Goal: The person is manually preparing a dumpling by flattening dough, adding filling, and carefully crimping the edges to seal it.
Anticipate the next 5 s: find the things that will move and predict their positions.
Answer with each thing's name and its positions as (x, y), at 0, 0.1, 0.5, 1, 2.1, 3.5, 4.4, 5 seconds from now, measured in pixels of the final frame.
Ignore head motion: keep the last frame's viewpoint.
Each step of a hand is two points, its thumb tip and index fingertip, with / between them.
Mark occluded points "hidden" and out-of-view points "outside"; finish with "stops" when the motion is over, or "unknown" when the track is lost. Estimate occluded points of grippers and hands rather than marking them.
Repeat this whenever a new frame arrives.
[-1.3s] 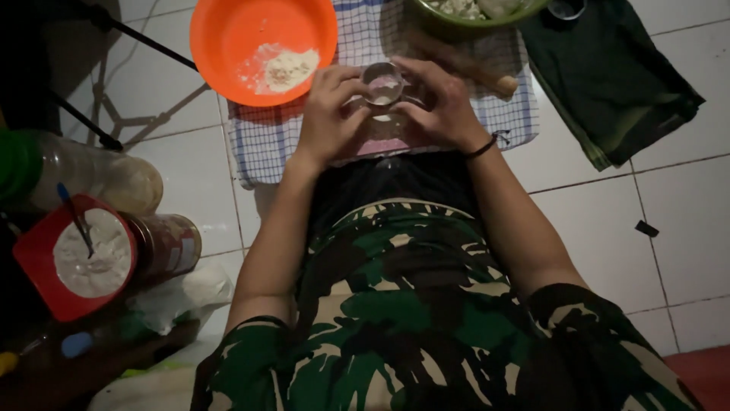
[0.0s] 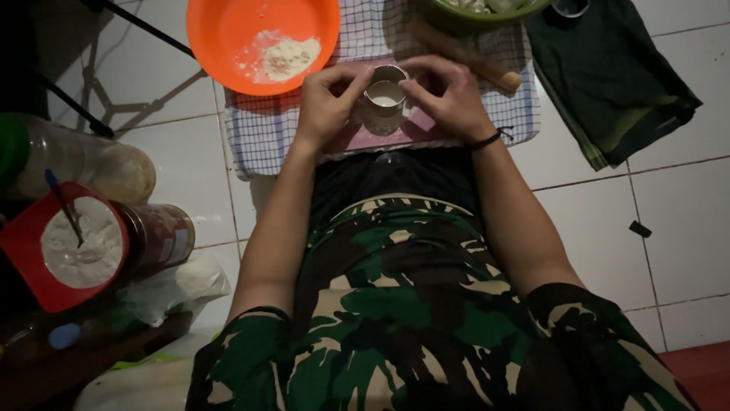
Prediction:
round metal ring cutter: (386, 88) (386, 88) (387, 88) (386, 88) (388, 88) (372, 27) stops
strip of dough trimming: (382, 120) (382, 120) (382, 120) (382, 120) (382, 120) (383, 92) (374, 89) (401, 61)
left hand: (368, 75)/(372, 76) (369, 76)/(373, 76) (371, 75)/(374, 78) (370, 78)/(368, 92) (368, 80)/(368, 94) (367, 82)/(372, 75) (372, 89)/(371, 79) (373, 94)/(372, 84)
right hand: (404, 88)/(400, 68) (403, 87)/(400, 72) (406, 83)/(405, 80) (406, 80)/(404, 76) (394, 126)/(386, 64) (392, 79)/(394, 74) (378, 97)/(373, 72) (410, 78)/(403, 59)

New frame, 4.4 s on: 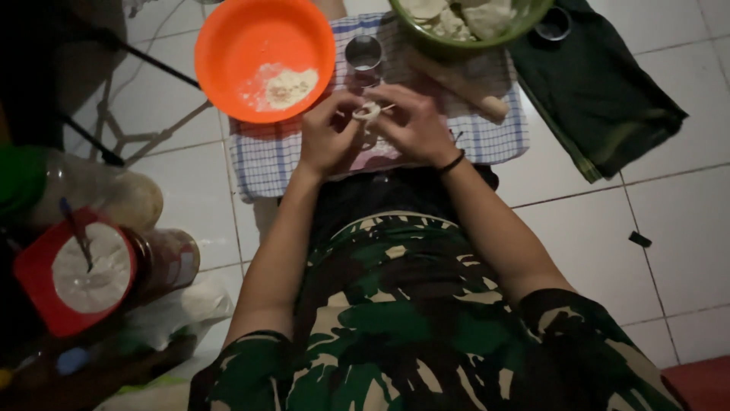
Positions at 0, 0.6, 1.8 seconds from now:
strip of dough trimming: (367, 112) (392, 85) hidden
right hand: (371, 119)/(365, 97) (401, 100)/(394, 83) (377, 113)/(379, 107)

